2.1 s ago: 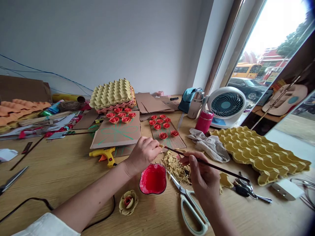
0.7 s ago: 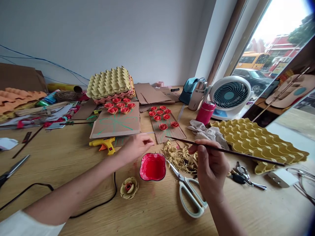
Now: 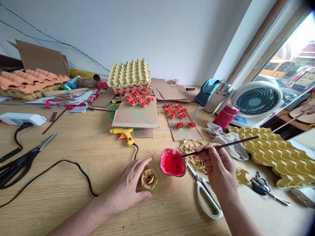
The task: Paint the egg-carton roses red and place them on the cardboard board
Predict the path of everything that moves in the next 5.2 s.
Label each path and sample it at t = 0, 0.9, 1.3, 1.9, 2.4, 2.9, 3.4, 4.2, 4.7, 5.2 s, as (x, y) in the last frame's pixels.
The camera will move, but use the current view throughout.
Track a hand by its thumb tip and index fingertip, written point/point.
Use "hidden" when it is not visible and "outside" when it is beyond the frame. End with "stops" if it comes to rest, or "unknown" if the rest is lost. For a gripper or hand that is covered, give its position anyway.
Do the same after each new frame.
long dark paintbrush: (217, 147) (211, 153) (210, 154) (207, 184) (205, 191) (202, 201) (201, 203) (206, 200) (209, 184) (209, 175)
yellow egg-carton rose with red center: (150, 179) (149, 175) (150, 175) (151, 180) (151, 180) (151, 180) (151, 180) (152, 181) (153, 185) (152, 188)
left hand: (144, 191)/(152, 161) (149, 186)/(151, 169) (154, 187)/(154, 166) (152, 189)/(156, 173) (151, 187)/(156, 174) (153, 188)/(155, 173) (154, 188)/(155, 173) (157, 193)/(157, 175) (159, 204)/(160, 181) (159, 210)/(164, 181)
right hand: (210, 147)/(204, 151) (191, 162)/(183, 163) (193, 164)/(185, 162) (196, 188)/(184, 186) (192, 191)/(179, 189) (184, 199)/(173, 195) (181, 202)/(172, 196) (186, 197)/(173, 194) (192, 187)/(182, 186) (188, 181)/(179, 182)

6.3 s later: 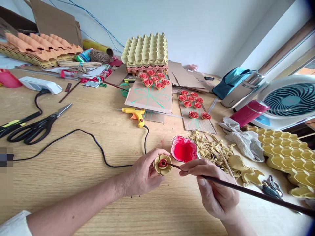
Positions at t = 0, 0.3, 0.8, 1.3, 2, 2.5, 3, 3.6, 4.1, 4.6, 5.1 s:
long dark paintbrush: (231, 186) (215, 195) (218, 195) (240, 177) (226, 164) (238, 176) (232, 183) (234, 184) (245, 171) (232, 168) (222, 163)
left hand: (164, 180)/(169, 161) (160, 176)/(168, 161) (160, 175)/(168, 161) (162, 176)/(167, 159) (162, 175)/(167, 160) (164, 177)/(167, 160) (161, 178)/(168, 162) (159, 176)/(167, 161) (162, 174)/(166, 155) stops
right hand: (197, 178)/(187, 176) (195, 188)/(182, 182) (196, 189)/(183, 180) (201, 166)/(193, 166) (197, 161)/(191, 164) (213, 174)/(200, 172) (196, 177)/(185, 174) (202, 177)/(189, 175) (204, 163)/(196, 160) (200, 162)/(193, 161) (197, 162)/(189, 162)

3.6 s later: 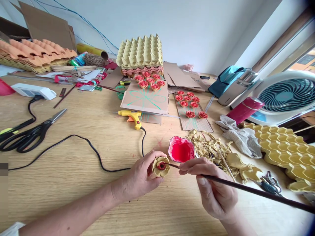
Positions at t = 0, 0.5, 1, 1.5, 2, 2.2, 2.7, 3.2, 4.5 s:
long dark paintbrush: (230, 184) (240, 170) (228, 167) (218, 163) (231, 181) (223, 194) (203, 198) (215, 199) (223, 197)
left hand: (158, 178)/(165, 162) (160, 176)/(164, 157) (160, 175)/(164, 157) (161, 176)/(163, 156) (159, 174)/(165, 160) (159, 175)/(167, 161) (159, 175)/(168, 163) (160, 176)/(167, 163) (165, 180)/(167, 164)
right hand: (198, 178)/(186, 176) (201, 163)/(192, 161) (196, 163)/(190, 162) (194, 162)/(186, 163) (216, 179)/(203, 176) (204, 193)/(187, 186) (189, 196)/(172, 188) (201, 199)/(184, 193) (205, 196)/(191, 190)

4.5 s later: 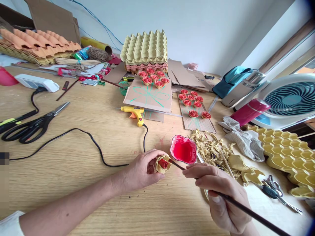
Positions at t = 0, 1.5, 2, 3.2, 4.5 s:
long dark paintbrush: (227, 198) (224, 197) (221, 198) (208, 198) (225, 194)
left hand: (165, 177)/(168, 161) (161, 172)/(169, 162) stops
right hand: (208, 195)/(193, 189) (197, 193)/(186, 185) (195, 193)/(182, 186) (205, 210)/(188, 196) (213, 197)/(197, 187)

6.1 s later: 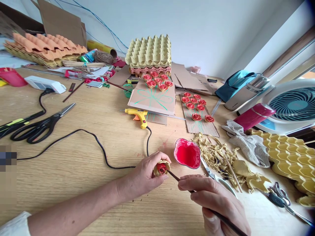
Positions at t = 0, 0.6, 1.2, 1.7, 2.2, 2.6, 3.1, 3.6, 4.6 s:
long dark paintbrush: (206, 203) (210, 201) (220, 198) (230, 192) (243, 182) (240, 183) (241, 177) (245, 182) (232, 187)
yellow egg-carton rose with red center: (161, 168) (160, 166) (161, 165) (161, 163) (162, 166) (160, 166) (161, 158) (163, 162) (165, 166)
left hand: (164, 175)/(168, 167) (172, 177)/(166, 163) (176, 174)/(167, 163) (170, 178)/(167, 159) (165, 177)/(164, 162) (164, 178)/(165, 162) (167, 174)/(165, 150) (170, 178)/(167, 153) (166, 179)/(171, 158)
right hand: (199, 219)/(188, 201) (202, 217)/(192, 197) (199, 195)/(194, 185) (206, 183)/(199, 181) (209, 173)/(209, 164) (204, 173)/(202, 166) (201, 169)/(193, 163) (203, 170)/(194, 166) (194, 177)/(188, 176)

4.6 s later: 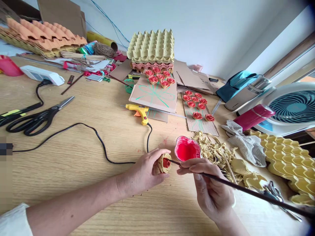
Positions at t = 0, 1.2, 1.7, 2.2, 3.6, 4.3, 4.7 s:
long dark paintbrush: (232, 185) (237, 187) (220, 195) (208, 196) (252, 177) (212, 198) (217, 198)
yellow egg-carton rose with red center: (165, 163) (163, 160) (163, 158) (163, 159) (160, 154) (161, 158) (161, 158)
left hand: (165, 176)/(171, 156) (168, 173)/(166, 154) (171, 171)/(165, 153) (170, 172)/(166, 154) (170, 168)/(163, 148) (171, 172)/(165, 152) (172, 173)/(166, 153)
right hand: (194, 175)/(190, 173) (199, 175)/(195, 175) (193, 185)/(189, 182) (190, 187)/(185, 183) (208, 167)/(202, 162) (199, 194)/(188, 188) (196, 189)/(186, 184)

